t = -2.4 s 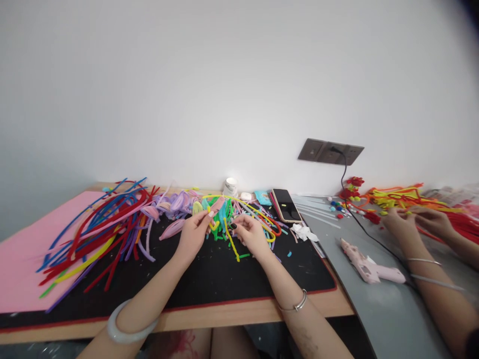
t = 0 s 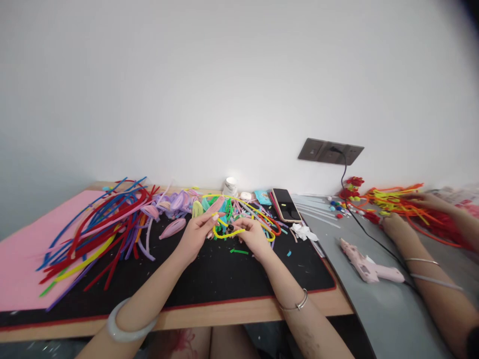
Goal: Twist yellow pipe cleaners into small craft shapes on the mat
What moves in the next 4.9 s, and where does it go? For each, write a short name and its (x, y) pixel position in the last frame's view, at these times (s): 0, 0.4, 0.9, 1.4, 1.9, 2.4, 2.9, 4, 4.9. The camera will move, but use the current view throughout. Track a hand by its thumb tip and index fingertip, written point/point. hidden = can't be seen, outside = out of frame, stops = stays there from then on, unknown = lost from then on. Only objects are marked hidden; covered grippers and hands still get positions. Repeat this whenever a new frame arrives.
twisted yellow pipe cleaner: (222, 236) (223, 237) (225, 240) (226, 241) (224, 232) (235, 223) (236, 222) (226, 223) (231, 230)
left hand: (218, 217)/(223, 215) (222, 220)/(223, 215) (225, 222)/(222, 219) (225, 222)/(224, 226) (220, 219)/(220, 223) (225, 222)/(224, 230) (229, 230)/(226, 238) (221, 221)/(219, 228) (222, 221)/(219, 229)
right hand: (232, 230)/(231, 230) (233, 231)/(229, 231) (229, 230)/(227, 230) (231, 230)/(226, 231) (227, 237)/(223, 223) (230, 229)/(229, 226) (235, 223)/(239, 234) (231, 223)/(231, 229) (230, 229)/(227, 230)

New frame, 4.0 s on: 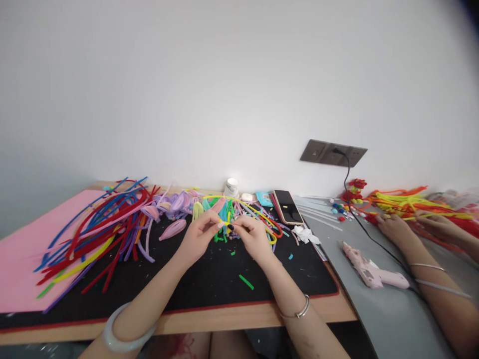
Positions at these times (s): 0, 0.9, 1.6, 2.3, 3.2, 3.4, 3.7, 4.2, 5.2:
twisted yellow pipe cleaner: (228, 225) (233, 233) (231, 224) (230, 225) (227, 238) (234, 233) (236, 227) (235, 228) (232, 223)
right hand: (232, 226)/(232, 232) (231, 232)/(228, 232) (238, 219)/(235, 236) (234, 229)/(232, 221) (225, 241)/(221, 239) (226, 236)/(225, 233) (235, 227)/(229, 231) (234, 229)/(229, 225) (242, 222)/(244, 224)

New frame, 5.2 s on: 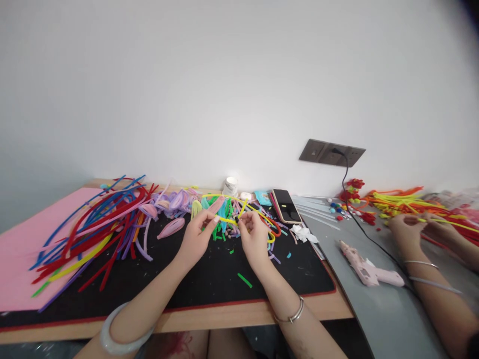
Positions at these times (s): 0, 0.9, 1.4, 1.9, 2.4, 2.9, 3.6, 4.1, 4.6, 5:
twisted yellow pipe cleaner: (231, 221) (225, 229) (227, 231) (230, 222) (229, 223) (227, 227) (232, 226) (231, 226) (232, 223) (232, 230)
left hand: (218, 219)/(217, 226) (213, 216)/(212, 222) (213, 214)/(212, 220) (214, 216)/(213, 222) (211, 213)/(218, 222) (215, 214)/(208, 231) (218, 220)/(217, 231) (216, 223)/(218, 228) (219, 220)/(218, 223) (230, 236)/(225, 246)
right hand: (241, 221)/(243, 222) (227, 229)/(228, 241) (225, 236)/(223, 237) (237, 222)/(237, 234) (236, 224)/(233, 237) (237, 227)/(231, 232) (238, 224)/(239, 238) (238, 226)/(246, 237) (239, 224)/(236, 235) (236, 227)/(236, 240)

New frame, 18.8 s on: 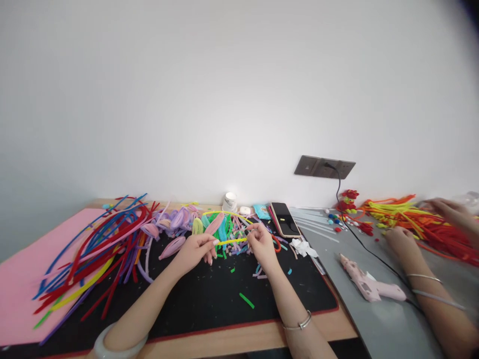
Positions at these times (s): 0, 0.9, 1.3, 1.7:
twisted yellow pipe cleaner: (232, 241) (226, 252) stops
long yellow pipe cleaner: (239, 216) (239, 215) (240, 194) (218, 254)
left hand: (218, 241)/(216, 251) (220, 251)/(217, 249) (218, 245)/(219, 244) (214, 234)/(221, 235)
right hand: (249, 235)/(249, 230) (253, 224)/(247, 219) (260, 210)/(256, 209) (221, 261)/(219, 249)

